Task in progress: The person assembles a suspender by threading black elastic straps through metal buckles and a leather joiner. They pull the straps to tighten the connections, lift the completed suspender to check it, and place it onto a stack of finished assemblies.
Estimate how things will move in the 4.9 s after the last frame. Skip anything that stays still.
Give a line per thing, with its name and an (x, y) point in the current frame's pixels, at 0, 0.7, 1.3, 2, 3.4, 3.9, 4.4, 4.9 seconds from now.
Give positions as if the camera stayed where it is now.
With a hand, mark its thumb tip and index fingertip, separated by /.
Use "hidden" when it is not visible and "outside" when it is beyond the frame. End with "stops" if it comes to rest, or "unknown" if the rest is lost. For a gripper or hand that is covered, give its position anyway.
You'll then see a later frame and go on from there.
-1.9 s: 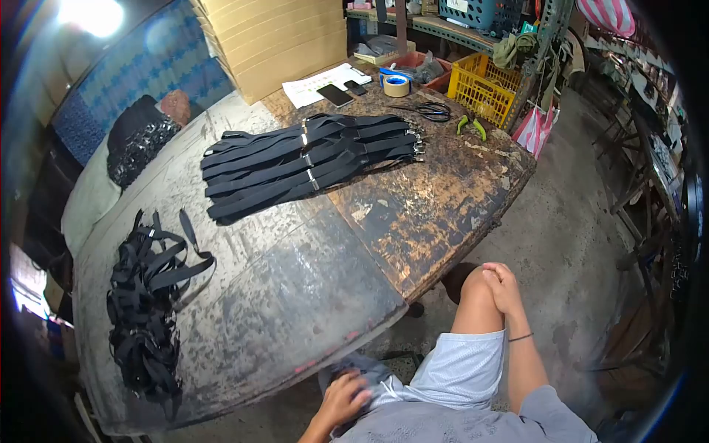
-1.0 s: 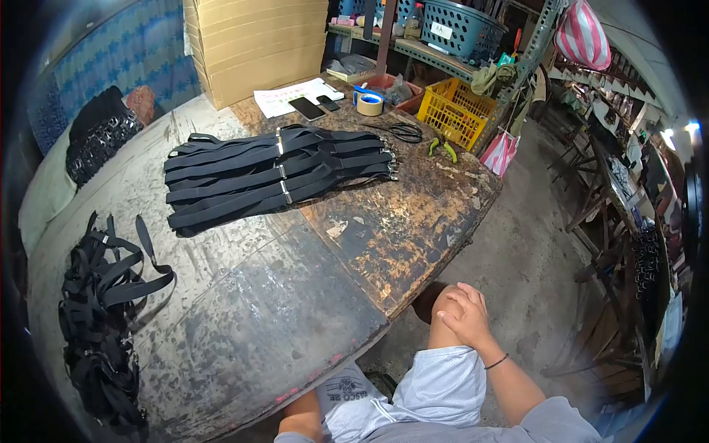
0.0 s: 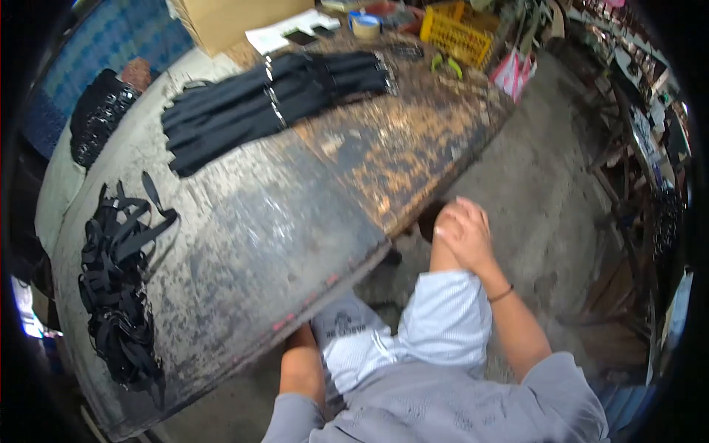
left hand: (307, 286)/(300, 276) (335, 336)/(328, 308) (356, 332)/(352, 313) unknown
right hand: (440, 231)/(448, 214) (507, 280)/(476, 284) (518, 264)/(488, 264) (517, 273)/(488, 272) (499, 329)/(500, 324) (462, 290)/(486, 244) (468, 225)/(480, 193) (467, 209)/(480, 185)

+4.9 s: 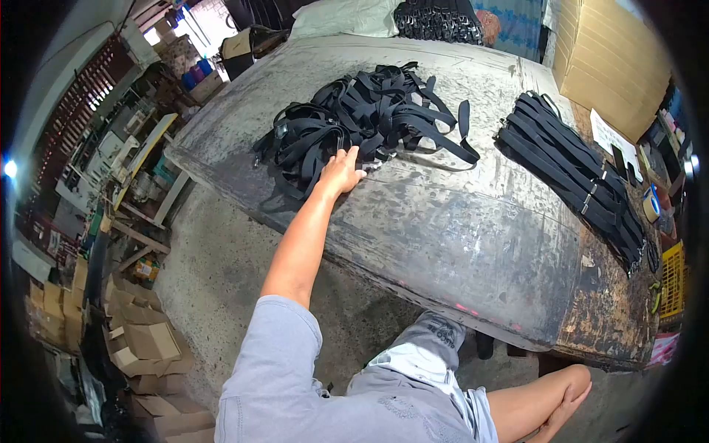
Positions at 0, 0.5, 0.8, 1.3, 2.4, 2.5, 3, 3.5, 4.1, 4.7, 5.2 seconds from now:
black Y-shaped suspender: hidden hidden hidden (287, 134) (499, 265) (481, 280) (463, 276) (548, 289) (521, 296) (512, 296) (526, 306)
left hand: (363, 173)/(354, 145) (366, 187)/(358, 170) (366, 183)/(364, 168) (295, 134)/(295, 121) (536, 298)/(551, 290) (531, 329)/(544, 321) (514, 351)/(553, 351) (393, 207)/(419, 189) (399, 247)/(400, 223) (420, 246)/(422, 223) (410, 225)/(412, 210)
right hand: (576, 385)/(590, 383) (564, 384)/(586, 378) (563, 382)/(588, 375) (567, 382)/(588, 376) (560, 385)/(582, 380) (564, 381)/(588, 378) (546, 381)/(555, 345) (650, 355)/(659, 333) (592, 328)/(605, 331) (606, 289)/(620, 279) (581, 276)/(597, 264)

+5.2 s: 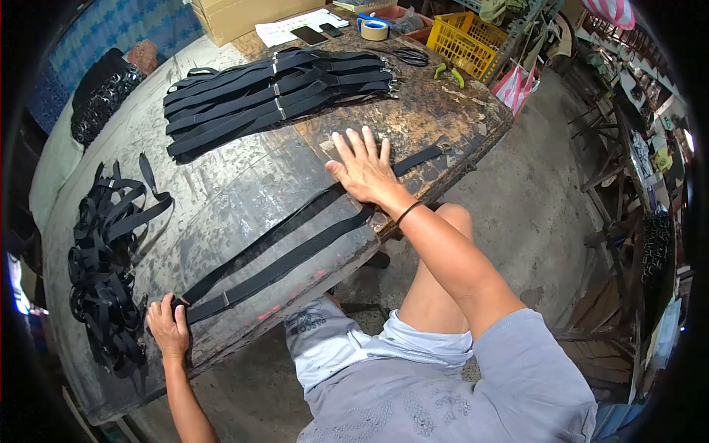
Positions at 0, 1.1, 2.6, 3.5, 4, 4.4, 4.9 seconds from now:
black Y-shaped suspender: (312, 245) (272, 264) (248, 280) (287, 252) (301, 240) (310, 233) (316, 229)
left hand: (179, 307)/(169, 295) (219, 313)/(206, 297) (220, 310)/(206, 300) (199, 307)/(187, 296) (205, 302)/(196, 289) (318, 247)/(305, 219) (317, 239)/(309, 224)
right hand: (329, 165)/(339, 134) (338, 155)/(336, 144) (246, 307)/(221, 280) (315, 242)/(306, 230) (330, 233)/(322, 221) (330, 233)/(322, 220) (335, 230)/(325, 218)

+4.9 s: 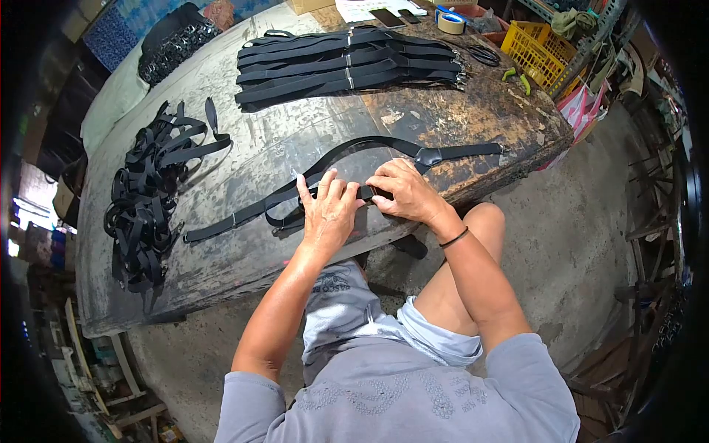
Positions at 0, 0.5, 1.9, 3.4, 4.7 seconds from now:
black Y-shaped suspender: (360, 192) (364, 189) (367, 184) (369, 180) (361, 190)
left hand: (359, 201)/(355, 186) (363, 199)/(360, 176) (375, 187)/(364, 181) (378, 184)/(370, 176) (357, 202)/(352, 180)
right hand: (378, 197)/(371, 183) (381, 195)/(376, 181) (383, 194)/(380, 177) (387, 183)/(389, 178) (386, 182)/(390, 179)

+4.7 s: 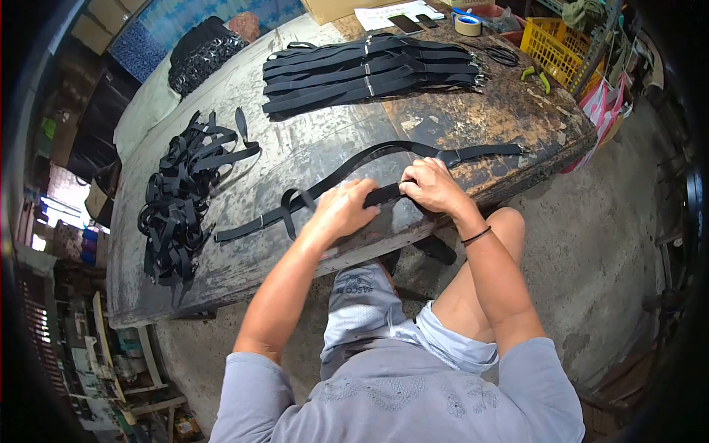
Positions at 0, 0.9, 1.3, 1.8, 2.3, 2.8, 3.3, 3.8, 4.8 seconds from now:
black Y-shaped suspender: (380, 194) (344, 209) (329, 218) (318, 229) (303, 247) (308, 232) (343, 213) (324, 215) (275, 208)
left hand: (376, 205)/(371, 184) (305, 233)/(314, 213) (260, 252)/(266, 239) (252, 286)/(253, 275) (241, 281)/(235, 283) (231, 260)/(227, 265) (252, 230)/(245, 222) (253, 209)/(249, 206) (267, 207)/(252, 182)
right hand: (403, 186)/(408, 183) (355, 168)/(364, 137) (355, 171)/(363, 139) (355, 169)/(363, 139) (358, 165)/(366, 137) (359, 170)/(363, 138) (438, 123)/(440, 112) (360, 159)/(355, 154) (276, 205)/(264, 182)

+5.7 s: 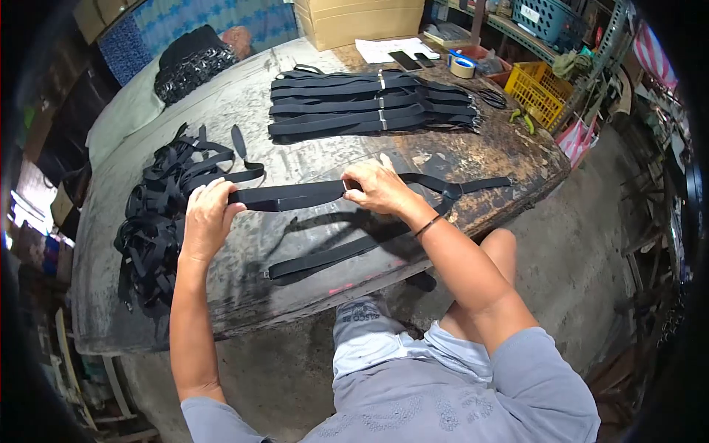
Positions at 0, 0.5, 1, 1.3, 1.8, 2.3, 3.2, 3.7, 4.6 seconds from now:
black Y-shaped suspender: (349, 205) (361, 197) (385, 191) (395, 189) (402, 192) (401, 187) (398, 189) (399, 187) (407, 184)
left hand: (240, 206)/(232, 188) (336, 183)/(339, 158) (338, 186)/(342, 172) (389, 184)/(384, 163) (391, 185)/(390, 170) (392, 185)/(391, 169) (389, 185)/(391, 171) (389, 186)/(392, 173) (406, 180)/(401, 173)
right hand: (348, 195)/(350, 183) (355, 187)/(357, 175) (396, 187)/(398, 176) (402, 185)/(402, 170) (459, 158)/(456, 155) (418, 169)/(412, 163) (396, 187)/(397, 173) (402, 188)/(406, 176) (415, 177)/(415, 179)

